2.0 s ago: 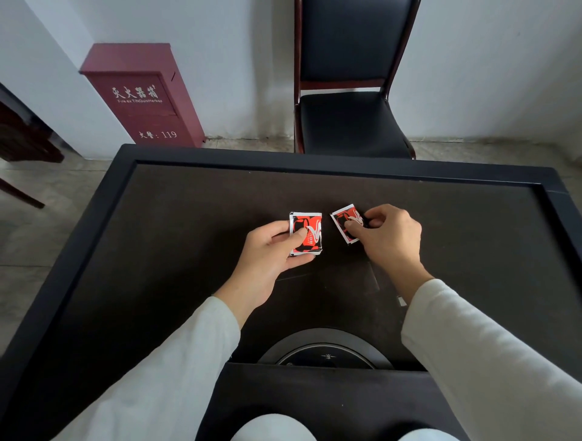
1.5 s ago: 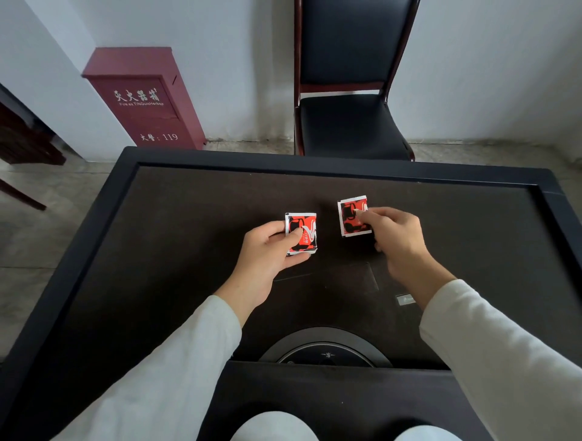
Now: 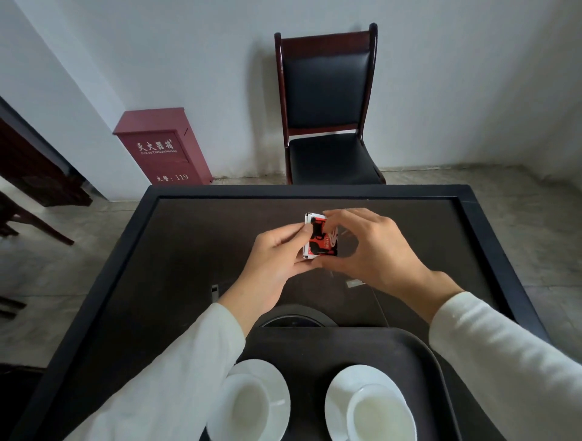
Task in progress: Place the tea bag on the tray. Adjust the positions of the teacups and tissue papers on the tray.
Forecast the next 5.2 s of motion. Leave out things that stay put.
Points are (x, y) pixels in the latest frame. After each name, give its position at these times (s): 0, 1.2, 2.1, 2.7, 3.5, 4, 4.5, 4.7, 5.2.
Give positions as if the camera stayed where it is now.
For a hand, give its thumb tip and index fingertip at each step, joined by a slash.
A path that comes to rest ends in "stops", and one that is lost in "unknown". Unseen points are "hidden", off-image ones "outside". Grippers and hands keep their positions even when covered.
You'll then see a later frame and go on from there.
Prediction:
stack of red tea bags: (320, 236) outside outside outside outside outside outside stops
left hand: (309, 230)/(318, 221) outside outside outside outside outside outside outside outside
right hand: (316, 263)/(323, 226) outside outside outside outside outside outside outside outside

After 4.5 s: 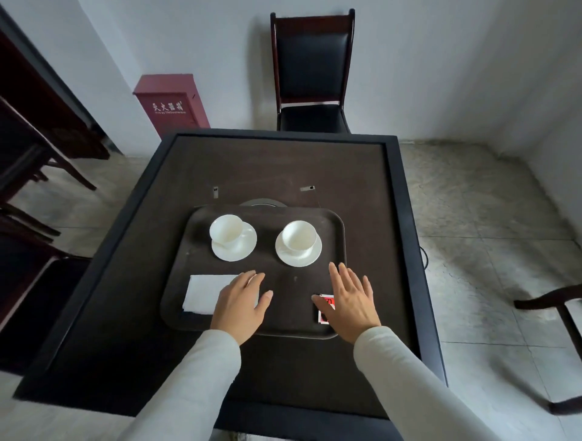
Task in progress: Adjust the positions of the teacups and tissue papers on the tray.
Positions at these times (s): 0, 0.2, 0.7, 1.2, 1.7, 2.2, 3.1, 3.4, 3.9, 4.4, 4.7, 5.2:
left hand: (269, 289)/(261, 270) (245, 277)/(238, 259) (198, 245)/(199, 231) (207, 208)/(210, 198) (221, 208)/(233, 210) (215, 213)/(228, 210) (210, 229)/(212, 218) (213, 235)/(211, 223) (213, 235)/(211, 223) (205, 231)/(207, 223) (192, 220)/(195, 211) (212, 209)/(215, 198)
right hand: (315, 289)/(333, 260) (298, 284)/(316, 255) (245, 259)/(261, 233) (231, 240)/(250, 221) (213, 240)/(242, 221) (221, 241)/(237, 218) (235, 232)/(235, 218) (238, 231)/(236, 218) (240, 232)/(238, 219) (241, 229)/(245, 217) (248, 227)/(253, 214) (305, 225)/(306, 208)

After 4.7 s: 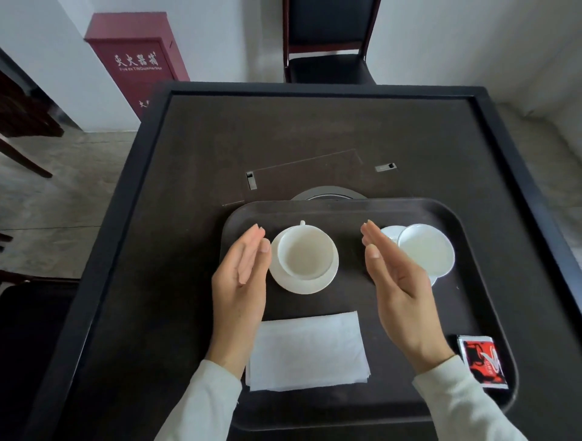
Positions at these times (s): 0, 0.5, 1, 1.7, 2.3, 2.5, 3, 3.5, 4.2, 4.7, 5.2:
left hand: (265, 243)/(260, 223) (320, 227)/(322, 205) (419, 282)/(416, 274) (439, 275)/(420, 263) (402, 254)/(400, 249) (395, 245)/(392, 242) (397, 234)/(408, 248) (395, 234)/(404, 261) (396, 226)/(407, 245) (393, 236)/(402, 251) (395, 235)/(398, 255)
right hand: (371, 251)/(366, 224) (471, 240)/(469, 210) (453, 224)/(435, 215) (430, 221)/(414, 226) (445, 234)/(429, 230) (452, 245)/(434, 231) (452, 257)/(438, 237) (452, 258)/(440, 239) (448, 254)/(437, 235) stops

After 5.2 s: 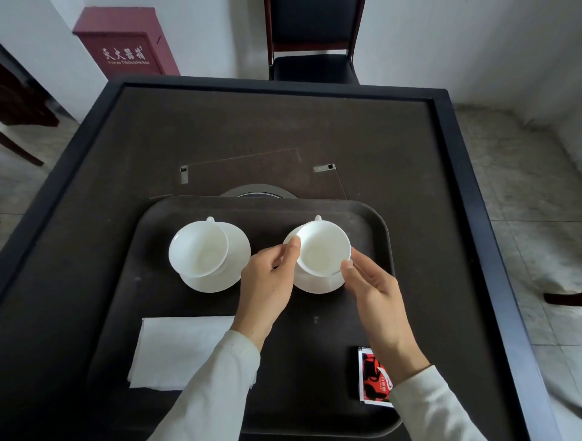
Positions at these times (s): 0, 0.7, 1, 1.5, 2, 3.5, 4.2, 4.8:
left hand: (293, 236)/(302, 257) (198, 336)/(208, 318) (164, 358)/(175, 322) (147, 321)/(155, 302) (149, 323)/(149, 320) (142, 321)/(144, 321) (168, 368)/(184, 318) (163, 376)/(171, 313)
right hand: (343, 262)/(338, 242) (291, 325)/(303, 292) (229, 352)/(233, 313) (245, 324)/(247, 318) (241, 332)/(245, 332) (241, 322)/(248, 304) (212, 365)/(221, 312) (213, 369)/(227, 312)

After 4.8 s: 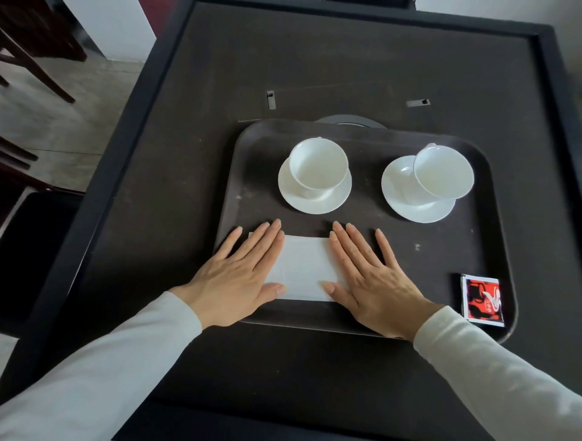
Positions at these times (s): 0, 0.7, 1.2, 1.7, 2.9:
stack of red tea bags: (483, 300) (483, 300) (497, 304) (492, 309) (487, 298)
white tissue papers: (305, 267) (292, 266) stops
left hand: (283, 283)/(280, 230) (418, 280)/(414, 259) (469, 293)/(461, 276) (469, 298)/(457, 274) (463, 287)/(454, 259)
right hand: (328, 282)/(334, 234) (464, 262)/(464, 264) (489, 320)/(486, 265) (488, 314)/(481, 272) (486, 313)/(499, 259)

